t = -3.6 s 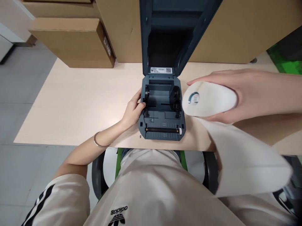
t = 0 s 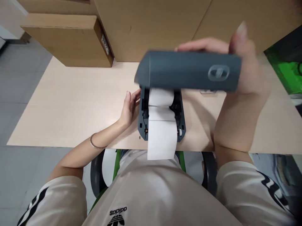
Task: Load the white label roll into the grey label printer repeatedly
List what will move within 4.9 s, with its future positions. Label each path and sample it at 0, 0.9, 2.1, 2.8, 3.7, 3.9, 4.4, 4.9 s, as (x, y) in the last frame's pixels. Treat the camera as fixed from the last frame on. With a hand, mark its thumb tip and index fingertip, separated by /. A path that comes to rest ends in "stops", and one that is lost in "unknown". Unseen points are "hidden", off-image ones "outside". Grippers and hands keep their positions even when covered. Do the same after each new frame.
grey label printer lid: (186, 69) (165, 104) (166, 99) hidden (166, 40) (171, 37) stops
large white label roll: (161, 97) (161, 97) (161, 97) (161, 97) (161, 97) (161, 97) (161, 89) (198, 68)
left hand: (128, 90)/(148, 86) (144, 106)/(139, 80) (135, 94)/(141, 83) (147, 106)/(144, 86) (147, 105)/(146, 86) stops
right hand: (239, 24)/(177, 68) (167, 132)/(151, 98) (181, 132)/(181, 118) unknown

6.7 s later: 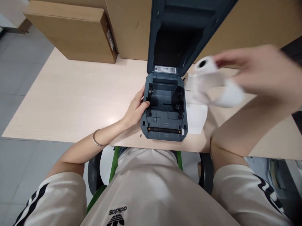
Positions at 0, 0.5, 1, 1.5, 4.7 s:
grey label printer lid: (182, 34) (182, 34) (182, 34) (182, 34) (171, 102)
small white paper roll: (212, 75) (162, 101) (160, 102) (164, 104) hidden
left hand: (150, 102)/(150, 84) (150, 101)/(151, 84) (153, 99)/(154, 84) (149, 102)/(151, 84) (155, 146)/(154, 160)
right hand: (195, 81)/(191, 76) (168, 98)/(168, 105) (161, 100)/(156, 83) (183, 131)/(183, 139) (178, 138)/(153, 97)

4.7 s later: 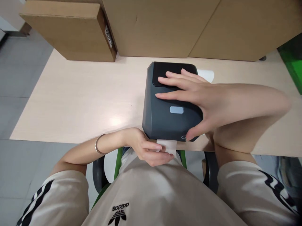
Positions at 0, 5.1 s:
grey label printer lid: (173, 100) (182, 28)
large white label roll: (206, 75) (222, 65)
left hand: (158, 145)/(157, 159) (150, 100)/(153, 84)
right hand: (181, 138)/(154, 95) (238, 87)/(231, 27)

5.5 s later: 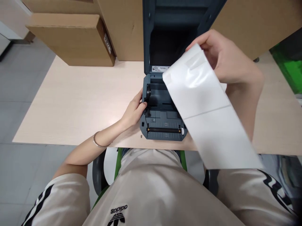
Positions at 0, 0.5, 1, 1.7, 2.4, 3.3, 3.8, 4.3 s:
grey label printer lid: (174, 31) (174, 31) (174, 31) (174, 31) (174, 31) (187, 34) (192, 35) (168, 99)
large white label roll: (186, 69) (164, 84) (166, 88) (164, 95) stops
left hand: (146, 103)/(149, 86) (147, 102)/(152, 86) (148, 101)/(152, 86) (148, 101)/(152, 87) (147, 103)/(150, 88) (153, 109)/(148, 87) (133, 90)/(152, 86) (134, 92)/(145, 80)
right hand: (181, 84)/(190, 54) (161, 96)/(171, 74) (163, 92)/(170, 77) (181, 101)/(169, 93) (159, 142)/(152, 118) unknown

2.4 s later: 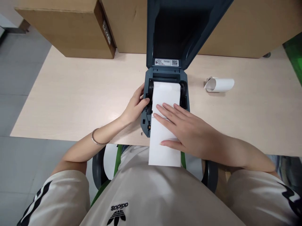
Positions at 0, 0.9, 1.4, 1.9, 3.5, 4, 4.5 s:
grey label printer lid: (178, 29) (196, 25) (202, 23) (172, 95) (178, 89) (183, 50) (189, 8)
left hand: (148, 99)/(153, 83) (155, 105)/(150, 82) (135, 85)/(155, 81) (135, 88)/(147, 74) unknown

